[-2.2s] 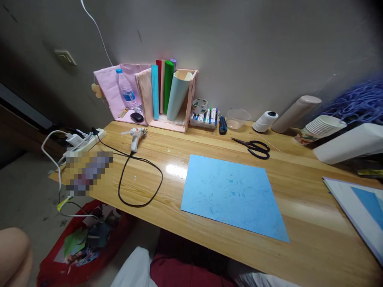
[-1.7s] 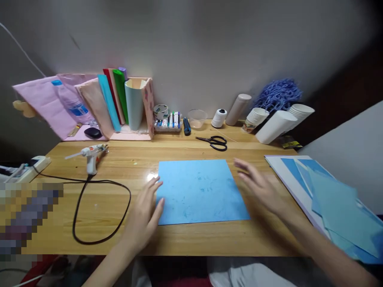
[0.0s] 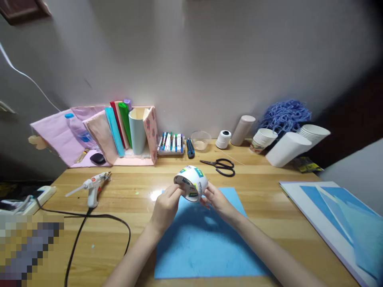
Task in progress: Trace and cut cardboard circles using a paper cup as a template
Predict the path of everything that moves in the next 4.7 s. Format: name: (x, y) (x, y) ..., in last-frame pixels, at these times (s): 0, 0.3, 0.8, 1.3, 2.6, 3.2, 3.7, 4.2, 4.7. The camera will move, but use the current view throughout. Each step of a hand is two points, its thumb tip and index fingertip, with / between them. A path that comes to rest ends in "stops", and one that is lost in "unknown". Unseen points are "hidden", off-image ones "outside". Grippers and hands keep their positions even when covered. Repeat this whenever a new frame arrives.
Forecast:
roll of clear tape with white and green core: (191, 183) (197, 196) (200, 197) (190, 206) (196, 203) (194, 205) (195, 205) (195, 206) (198, 205)
left hand: (178, 193)/(185, 196) (189, 206)/(199, 200) (200, 216)/(203, 215) (189, 207)/(194, 208) (194, 213)/(196, 218) (193, 213)/(196, 202) (192, 214)/(196, 209) (191, 214)/(195, 215) (192, 213)/(200, 211)
right hand: (204, 187)/(192, 183) (202, 215)/(199, 217) (208, 211)/(209, 208) (202, 225)/(199, 228) (201, 220)/(203, 204) (199, 223)/(200, 210) (199, 224)/(200, 210) (198, 225)/(200, 212) (200, 222)/(203, 209)

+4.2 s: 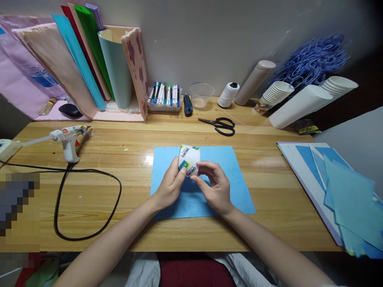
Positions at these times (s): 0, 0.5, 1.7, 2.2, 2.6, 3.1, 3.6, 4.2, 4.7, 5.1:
roll of clear tape with white and green core: (189, 160) (192, 159) (194, 164) (193, 161) (194, 161) (194, 160) (198, 169) (201, 180) (203, 177) (197, 168)
left hand: (186, 166)/(189, 167) (187, 165)/(196, 164) (185, 165)/(186, 179) (186, 165)/(197, 166) (185, 164)/(196, 173) (186, 159)/(198, 168) (196, 176)/(195, 151) (194, 187)/(199, 171) (205, 183)/(203, 183) (200, 183)/(202, 168)
right hand: (192, 177)/(196, 165) (195, 174)/(200, 161) (190, 185)/(201, 173) (195, 176)/(201, 162) (194, 180)/(201, 166) (197, 175)/(198, 160) (210, 165)/(206, 158) (207, 168)/(203, 167) (215, 162)/(208, 159) (207, 177)/(212, 165)

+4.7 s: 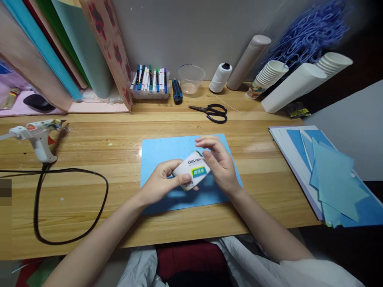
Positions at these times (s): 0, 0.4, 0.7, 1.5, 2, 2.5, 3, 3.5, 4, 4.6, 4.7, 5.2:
roll of clear tape with white and green core: (192, 170) (185, 160) (185, 156) (183, 156) (182, 157) (179, 157) (177, 159) (178, 161) (182, 157) (185, 158) (185, 158) (187, 160)
left hand: (194, 176)/(193, 175) (189, 176)/(191, 160) (192, 174)/(192, 172) (191, 172)/(189, 172) (192, 174)/(191, 175) (186, 169)/(187, 164) (186, 169)/(187, 167) (187, 169)/(189, 167) (188, 168)/(189, 163) (193, 176)/(191, 176) (193, 176)/(191, 177) (195, 179)/(193, 180)
right hand: (204, 153)/(198, 150) (196, 169)/(201, 157) (194, 161)/(182, 158) (195, 160)/(181, 158) (195, 160)/(183, 169) (197, 160)/(197, 156) (194, 161)/(193, 163) (196, 157)/(192, 162) (190, 160)/(176, 154) (197, 158)/(181, 164) (198, 158)/(183, 167) (198, 158)/(195, 176)

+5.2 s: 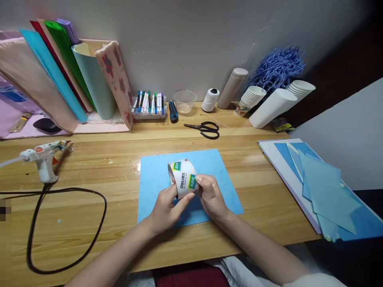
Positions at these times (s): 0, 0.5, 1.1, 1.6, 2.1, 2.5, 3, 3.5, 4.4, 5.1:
roll of clear tape with white and green core: (183, 177) (182, 179) (176, 177) (178, 181) (181, 183) (180, 184) (183, 191) (180, 190) (181, 190) (189, 184)
left hand: (190, 195)/(189, 196) (191, 196)/(188, 197) (180, 189)/(183, 185) (185, 192)/(186, 189) (185, 191)/(188, 184) (185, 191)/(188, 186) (187, 197)/(188, 193) (185, 196)/(188, 191) (186, 197)/(184, 197) (179, 201)/(183, 204)
right hand: (193, 175)/(191, 192) (194, 177)/(192, 194) (195, 175)/(193, 168) (191, 177)/(191, 181) (199, 174)/(198, 170) (193, 178)/(194, 183) (200, 172)/(198, 178) (187, 190)/(188, 182) (191, 178)/(193, 182) (221, 142)/(224, 141)

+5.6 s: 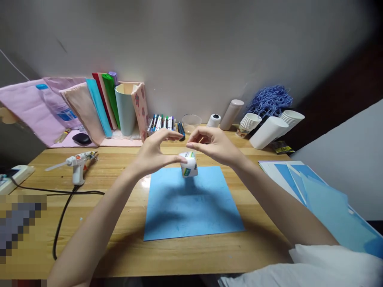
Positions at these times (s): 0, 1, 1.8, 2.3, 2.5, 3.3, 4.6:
roll of clear tape with white and green core: (189, 164) (177, 159) (177, 165) (176, 167) (178, 167) (177, 168) (204, 134)
black scissors: (206, 148) (206, 148) (207, 158) (206, 162) (206, 161) (207, 166) (207, 130)
left hand: (187, 159)/(183, 139) (187, 141)/(186, 140) (185, 147)/(184, 145) (184, 149)/(183, 147) (184, 149)/(183, 147) (185, 151)/(183, 148) (170, 124)/(168, 124)
right hand: (184, 144)/(190, 146) (211, 152)/(210, 149) (205, 171)/(207, 156) (203, 172)/(206, 160) (204, 171)/(208, 160) (192, 169)/(197, 174) (208, 135)/(209, 132)

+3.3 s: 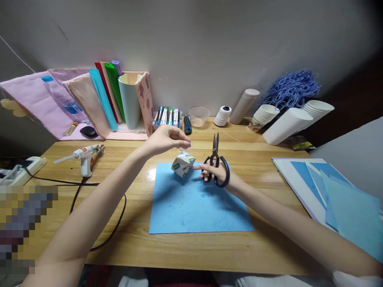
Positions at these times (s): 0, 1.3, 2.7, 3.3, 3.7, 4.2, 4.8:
roll of clear tape with white and green core: (183, 164) (211, 128) (205, 130) stops
black scissors: (215, 163) (215, 125) (222, 159) (214, 164) (210, 164) (209, 163) (188, 199)
strip of clear tape: hidden (175, 122) (180, 176) (191, 177) (193, 178) (191, 177) (176, 159)
left hand: (192, 146)/(189, 143) (176, 117)/(173, 117) (180, 165)/(179, 168) (183, 172)/(185, 171) (183, 176)/(189, 170) (187, 175)/(184, 177) (176, 146)/(174, 148)
right hand: (198, 166)/(204, 171) (216, 129)/(217, 125) (211, 164)/(215, 166) (195, 173)/(207, 172) (197, 181)/(208, 173) (194, 175)/(203, 170) (191, 197)/(180, 209)

